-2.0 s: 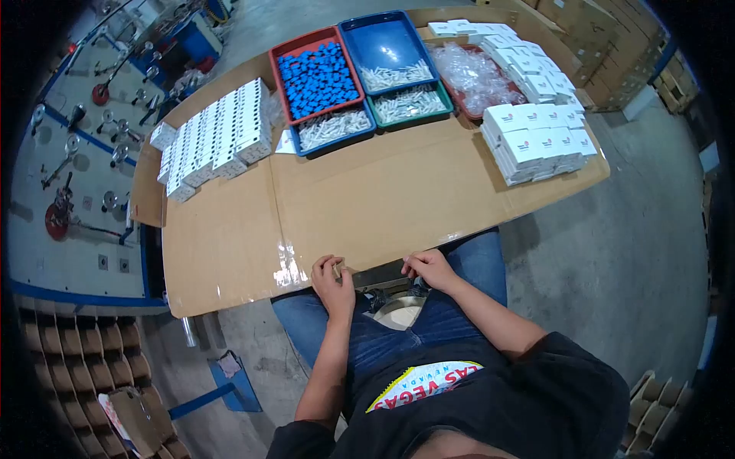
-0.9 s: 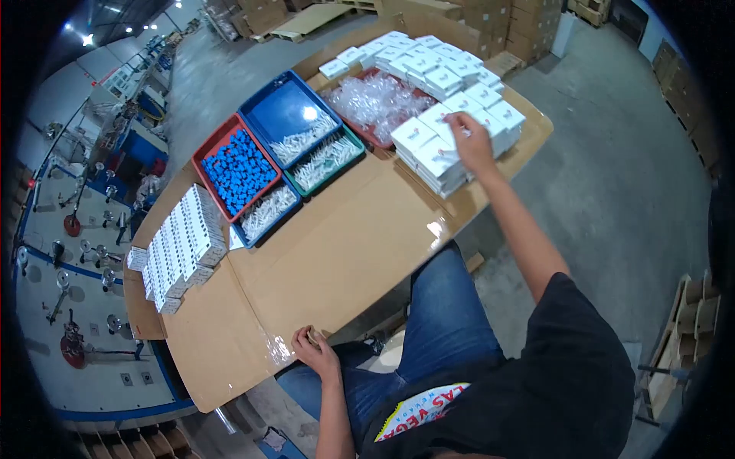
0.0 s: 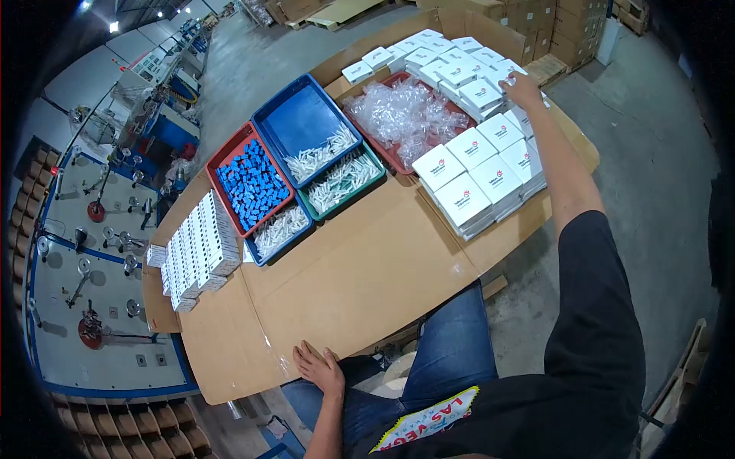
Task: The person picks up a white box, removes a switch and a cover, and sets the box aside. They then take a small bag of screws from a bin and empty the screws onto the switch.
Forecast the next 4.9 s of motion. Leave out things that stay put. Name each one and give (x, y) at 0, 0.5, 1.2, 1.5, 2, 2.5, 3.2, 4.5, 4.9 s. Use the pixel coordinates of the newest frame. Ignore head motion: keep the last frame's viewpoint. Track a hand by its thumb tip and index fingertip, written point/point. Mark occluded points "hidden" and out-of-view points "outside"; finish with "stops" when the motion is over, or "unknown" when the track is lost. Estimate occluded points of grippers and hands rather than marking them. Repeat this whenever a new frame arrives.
small white cardboard box: (509, 72) (511, 68) (414, 189) (267, 335) (263, 388) (266, 401) (270, 396) stops
left hand: (325, 351)/(301, 343) (325, 350)/(300, 342) (317, 346)/(297, 335) (270, 341)/(270, 323) (245, 365)/(268, 337) (273, 360)/(295, 348) (279, 363)/(300, 349) (286, 367)/(302, 348) (287, 367)/(301, 348)
right hand: (499, 84)/(510, 77) (508, 70)/(529, 60) (457, 176)/(475, 153) (342, 293)/(344, 270) (297, 352)/(285, 332) (293, 401)/(276, 361) (294, 399)/(281, 357) (304, 399)/(290, 357) (306, 398)/(290, 357)

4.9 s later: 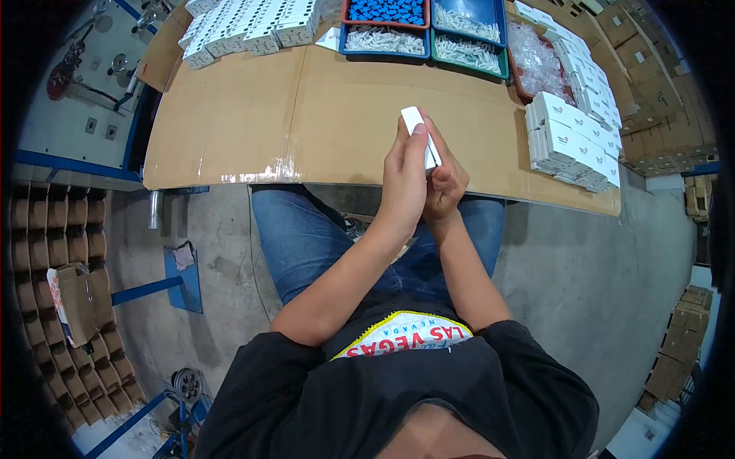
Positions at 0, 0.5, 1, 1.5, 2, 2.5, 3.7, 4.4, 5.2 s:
small white cardboard box: (420, 138) (412, 133) (412, 144) (410, 138) (410, 133) (407, 132) (409, 144) (404, 144) (401, 144)
left hand: (417, 127)/(428, 124) (405, 120)/(417, 118) (391, 121)/(397, 99) (398, 122)/(422, 133) (403, 127)/(421, 137) (402, 128)/(420, 136) (397, 125)/(419, 135) (375, 119)/(415, 135) (372, 120)/(415, 132)
right hand: (445, 168)/(426, 120) (441, 153)/(413, 118) (406, 145)/(407, 109) (400, 148)/(414, 112) (404, 151)/(416, 112) (405, 150)/(414, 114) (434, 143)/(412, 115) (443, 127)/(421, 132) (438, 127)/(414, 137)

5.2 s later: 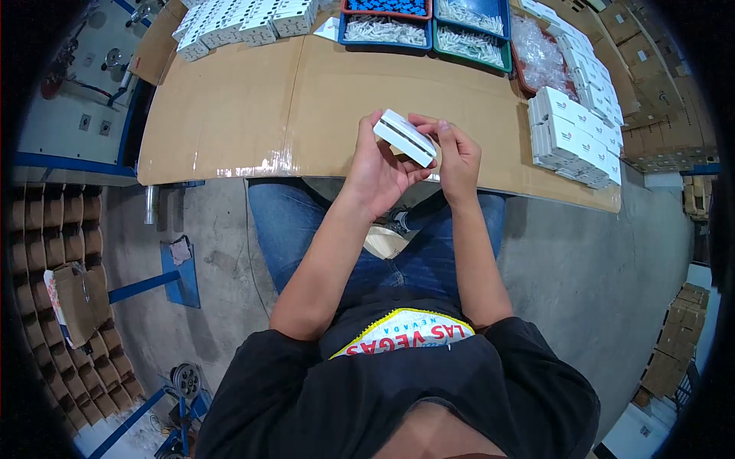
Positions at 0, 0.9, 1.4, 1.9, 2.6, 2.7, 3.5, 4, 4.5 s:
small white cardboard box: (405, 138) (399, 131) (399, 131) (401, 132) (401, 132) (402, 132) (410, 120) (409, 134) (382, 126)
left hand: (376, 113)/(419, 126) (363, 107)/(410, 116) (364, 107)/(411, 117) (367, 109)/(413, 118) (368, 110)/(412, 118) (369, 109)/(413, 119) (425, 152)/(387, 89) (382, 113)/(395, 119) (379, 118)/(396, 127)
right hand: (444, 121)/(419, 131) (522, 132)/(453, 89) unknown

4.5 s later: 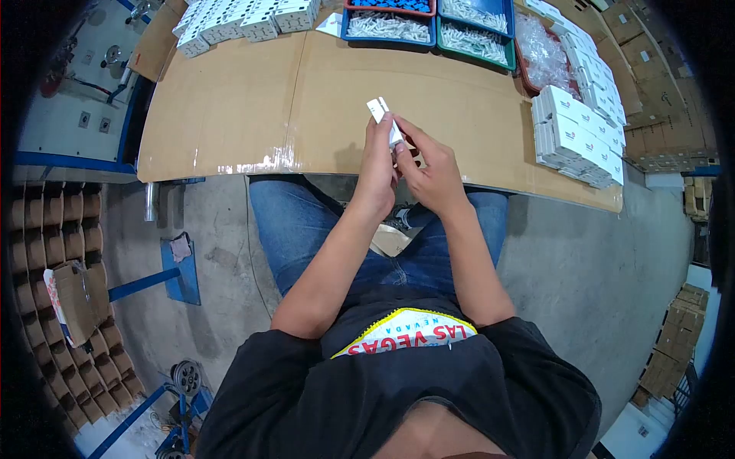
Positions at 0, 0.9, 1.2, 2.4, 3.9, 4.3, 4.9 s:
small white cardboard box: (386, 123) (385, 126) (386, 127) (425, 133) (408, 132) (408, 133) (401, 142)
left hand: (383, 115)/(400, 124) (381, 119)/(397, 128) (383, 117)/(398, 130) (439, 168)/(407, 99) (400, 121)/(422, 132) (401, 124)/(421, 130) (387, 120)/(410, 128)
right hand: (398, 151)/(398, 122) (399, 146)/(395, 121) (400, 146)/(395, 121) (429, 141)/(430, 109) (424, 152)/(414, 119) unknown

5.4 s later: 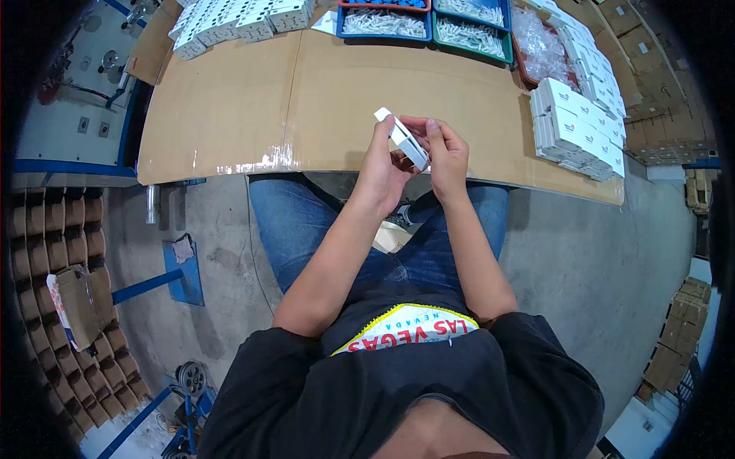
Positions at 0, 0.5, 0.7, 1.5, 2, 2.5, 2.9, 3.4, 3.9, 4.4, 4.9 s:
small white cardboard box: (402, 140) (402, 140) (403, 141) (410, 137) (401, 131) (398, 131) (408, 134) (417, 136) (390, 132) (381, 130) (379, 132)
left hand: (388, 117)/(412, 128) (385, 117)/(413, 128) (394, 127)/(402, 125) (395, 121)/(418, 126) (392, 119)/(410, 126) (393, 121)/(410, 128) (406, 129)/(391, 101) (406, 129)/(384, 97) (386, 120)/(402, 131) (379, 121)/(391, 127) (374, 124)/(390, 132)
right hand: (433, 119)/(412, 119) (431, 120)/(420, 134) (421, 125)/(415, 122) (397, 150)/(409, 110) (399, 148)/(407, 111) (401, 146)/(404, 113) (433, 124)/(421, 104) (422, 133)/(418, 108) (404, 152)/(399, 120) (396, 148)/(390, 124) (393, 147)/(387, 125)

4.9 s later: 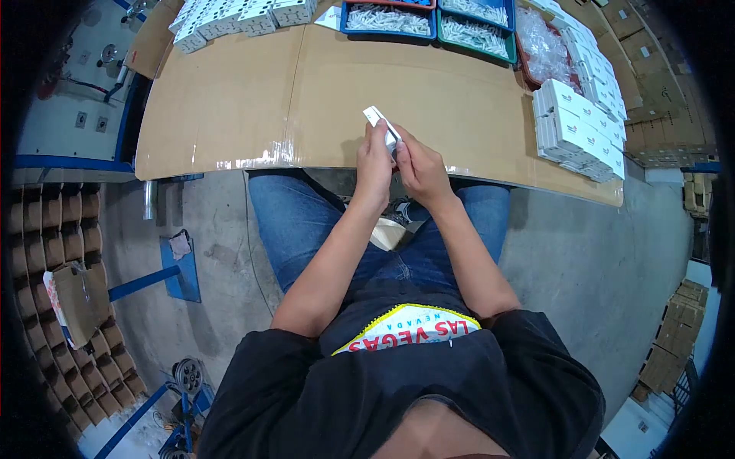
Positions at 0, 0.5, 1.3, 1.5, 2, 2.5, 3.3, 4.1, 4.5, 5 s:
small white cardboard box: (384, 129) (386, 138) (405, 131) (412, 130) (425, 140) (429, 145) (393, 131) stops
left hand: (379, 121)/(394, 129) (375, 118)/(398, 131) (417, 155)/(392, 100) (424, 159)/(397, 101) (433, 173)/(415, 104) (433, 180)/(420, 120) (385, 125)/(402, 128) (382, 125)/(400, 135) (381, 127)/(404, 139) (384, 131)/(398, 133)
right hand: (398, 145)/(392, 122) (417, 133)/(401, 125) (431, 120)/(410, 123) (433, 125)/(412, 124) (441, 144)/(422, 117) (428, 140)/(425, 115) (386, 156)/(401, 115) (391, 152)/(402, 114) (396, 151)/(398, 120) (397, 151)/(395, 125)

